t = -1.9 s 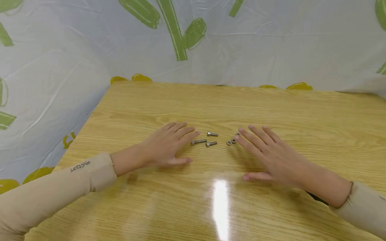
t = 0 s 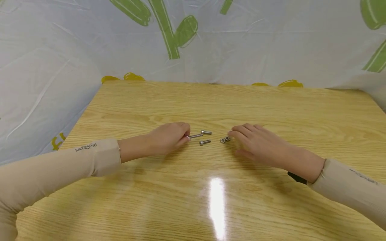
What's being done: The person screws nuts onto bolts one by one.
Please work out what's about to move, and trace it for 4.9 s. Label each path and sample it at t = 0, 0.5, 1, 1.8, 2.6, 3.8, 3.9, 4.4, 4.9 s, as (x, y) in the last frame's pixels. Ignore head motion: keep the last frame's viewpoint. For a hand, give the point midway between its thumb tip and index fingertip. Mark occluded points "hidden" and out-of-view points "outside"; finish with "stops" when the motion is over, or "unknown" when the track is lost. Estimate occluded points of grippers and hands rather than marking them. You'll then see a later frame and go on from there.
long steel bolt: (195, 136) (202, 141) (205, 142) (207, 137) (215, 136) (213, 126) (214, 127) (217, 128) (221, 125)
steel flange nut: hidden hidden hidden (231, 137) (227, 137) (226, 128) (227, 128) (230, 128) (233, 124)
left hand: (194, 139) (200, 143) (204, 145) (205, 141) (212, 138) (210, 126) (211, 126) (215, 130) (217, 127)
right hand: (239, 142) (237, 134) (239, 135) (239, 139) (236, 138) (232, 131) (233, 130) (235, 131) (241, 125)

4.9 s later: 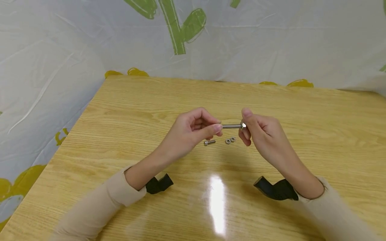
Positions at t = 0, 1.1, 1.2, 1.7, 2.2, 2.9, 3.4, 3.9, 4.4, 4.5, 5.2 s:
steel flange nut: (243, 125) (237, 131) (238, 129) (242, 131) (242, 131) (244, 128) (244, 128) (245, 132) (243, 130) (243, 130) (247, 134)
left hand: (226, 127) (221, 129) (222, 129) (225, 131) (224, 128) (224, 128) (226, 131) (226, 132) (224, 131) (224, 130) (229, 135)
right hand: (252, 126) (245, 135) (245, 133) (250, 132) (247, 133) (251, 132) (250, 132) (252, 127) (250, 130) (250, 132) (252, 134)

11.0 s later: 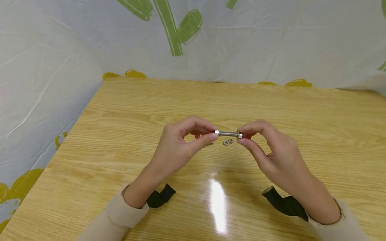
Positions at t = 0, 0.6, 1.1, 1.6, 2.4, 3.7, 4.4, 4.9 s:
long steel bolt: (229, 134) (232, 136) (229, 133) (229, 133) (231, 135) (232, 141) (229, 136) (230, 138)
left hand: (223, 135) (226, 138) (223, 134) (222, 134) (225, 136) (227, 141) (223, 137) (225, 139)
right hand: (247, 137) (249, 138) (248, 133) (249, 137) (247, 137) (248, 143) (244, 141) (244, 144)

